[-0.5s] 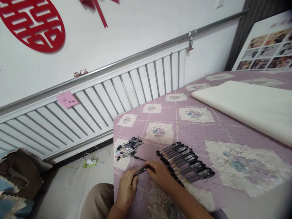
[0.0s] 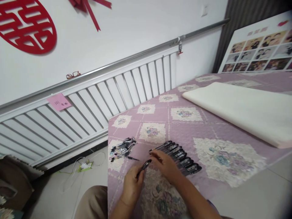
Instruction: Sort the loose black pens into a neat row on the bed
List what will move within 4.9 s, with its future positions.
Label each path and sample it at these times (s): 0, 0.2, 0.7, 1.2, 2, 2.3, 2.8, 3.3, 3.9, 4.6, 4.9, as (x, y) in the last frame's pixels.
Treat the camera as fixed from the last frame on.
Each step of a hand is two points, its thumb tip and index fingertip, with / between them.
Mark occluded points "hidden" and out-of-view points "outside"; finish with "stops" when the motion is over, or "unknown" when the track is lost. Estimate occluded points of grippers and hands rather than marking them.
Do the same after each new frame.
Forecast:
black gel pen: (142, 168) (162, 161) hidden hidden hidden hidden hidden hidden hidden hidden hidden
black gel pen: hidden hidden hidden hidden hidden hidden (110, 144) (110, 154) (117, 153) (119, 155) (119, 156)
left hand: (142, 171)/(145, 167) (157, 166)/(159, 164) (174, 156)/(174, 155) (169, 159)/(170, 156) (126, 157)/(128, 154) (132, 160)/(132, 161) (112, 141)/(114, 143) (112, 142)/(117, 142) (120, 153)/(123, 153) (122, 155)/(125, 155) (122, 156)/(126, 155)
right hand: (152, 157)/(149, 154) (176, 142)/(173, 141) (187, 139)/(185, 138) (184, 139)/(181, 139) (139, 155)/(138, 155) (138, 154)/(138, 155) (128, 154)/(129, 155) (122, 158)/(123, 157) (131, 151)/(133, 150) (127, 152)/(130, 151) (126, 153)/(129, 151)

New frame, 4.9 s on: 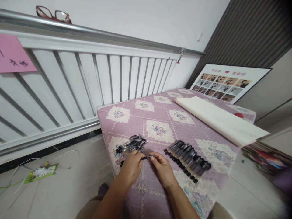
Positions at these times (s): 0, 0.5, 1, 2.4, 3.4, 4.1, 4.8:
black gel pen: (136, 160) (135, 160) (135, 160) (136, 159) (135, 159) (125, 153) (123, 152)
left hand: (141, 160)/(146, 158) (140, 160)/(145, 158) (140, 160)/(145, 157) (140, 159)/(141, 159) (139, 159)/(140, 160) (130, 150)/(131, 150) (126, 149)/(129, 144)
right hand: (151, 157)/(149, 154) (148, 159)/(146, 157) (148, 159)/(146, 158) (148, 158)/(148, 161) (147, 158)/(147, 162) (151, 156)/(149, 155) (145, 148)/(145, 144)

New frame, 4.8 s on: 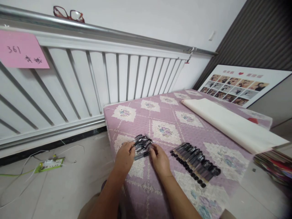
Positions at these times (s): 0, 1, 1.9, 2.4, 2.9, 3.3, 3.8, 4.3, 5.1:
black gel pen: (129, 150) (131, 152) (140, 156) (145, 157) (145, 158) (153, 159) (178, 173) (209, 173) hidden
clear pen cap with black clip: hidden (149, 145) (163, 154) (160, 155) (157, 157) (160, 154) (187, 162) (215, 159) hidden
left hand: (133, 147)/(136, 143) (136, 149)/(139, 146) (145, 155)/(148, 154) (146, 158)/(149, 158) (148, 160)/(151, 158) (153, 162)/(156, 159) (160, 168)/(162, 161) (147, 155)/(149, 152) (140, 150)/(142, 147)
right hand: (151, 149)/(151, 144) (148, 147)/(150, 142) (163, 152)/(163, 149) (158, 154)/(158, 150) (154, 158)/(153, 154) (158, 156)/(159, 147) (185, 161)/(187, 155) (209, 158)/(212, 154) (205, 157)/(209, 155)

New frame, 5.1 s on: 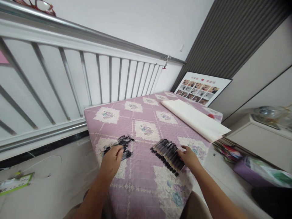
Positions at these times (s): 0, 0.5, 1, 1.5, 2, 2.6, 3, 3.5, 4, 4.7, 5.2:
black gel pen: hidden hidden (120, 157) (123, 160) (123, 160) stops
small silver pen tip: hidden hidden (135, 140) (139, 148) (143, 157) (140, 158) (138, 161) (140, 162) stops
left hand: (121, 150)/(123, 147) (123, 154)/(124, 156) (127, 158)/(127, 158) (129, 160)/(131, 161) (131, 161)/(133, 160) (131, 161)/(135, 161) (131, 162)/(136, 162) stops
right hand: (178, 149)/(180, 146) (151, 153)/(148, 151) (137, 142)/(135, 140) (140, 146)/(138, 146) (145, 157)/(144, 156) (141, 159)/(140, 157) (140, 161)/(137, 160) (139, 164)/(138, 163) (138, 163)/(137, 166) stops

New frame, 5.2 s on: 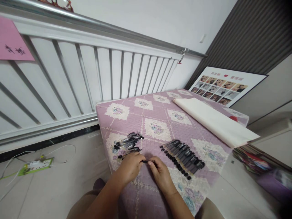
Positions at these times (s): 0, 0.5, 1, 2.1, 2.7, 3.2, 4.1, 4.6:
black gel pen: (134, 159) (134, 160) (137, 158) (137, 159) (125, 147) (120, 137) (125, 147) (133, 149)
clear pen cap with black clip: hidden hidden hidden hidden hidden hidden (145, 147) (151, 148)
left hand: (141, 161)/(146, 162) (142, 162)/(146, 162) (141, 159)/(143, 160) (138, 160)/(141, 160) (128, 146)/(129, 144) (122, 139)/(122, 140) (129, 145)/(131, 143) (132, 149)/(136, 149)
right hand: (149, 161)/(148, 164) (148, 161)/(147, 162) (152, 159)/(151, 162) (152, 159)/(151, 158) (150, 159)/(149, 158) (138, 153)/(136, 147) (145, 148)/(145, 145) (153, 146)/(152, 146)

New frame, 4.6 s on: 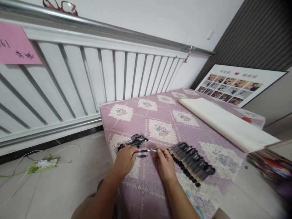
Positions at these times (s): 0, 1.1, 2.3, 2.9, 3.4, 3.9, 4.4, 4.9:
black gel pen: (136, 152) (144, 156) (203, 169) hidden hidden hidden hidden hidden
left hand: (136, 152)/(140, 152) (142, 157)/(147, 154) (134, 148)/(137, 148) (131, 149)/(134, 150) (133, 149)/(133, 151) (138, 152)/(138, 151) (136, 152)/(136, 144) (132, 149)/(133, 148)
right hand: (158, 150)/(156, 149) (154, 152)/(152, 149) (201, 152)/(200, 151) (161, 157)/(157, 153) (145, 160)/(142, 158) (148, 154)/(146, 151) (139, 149)/(139, 140) (151, 144)/(148, 143)

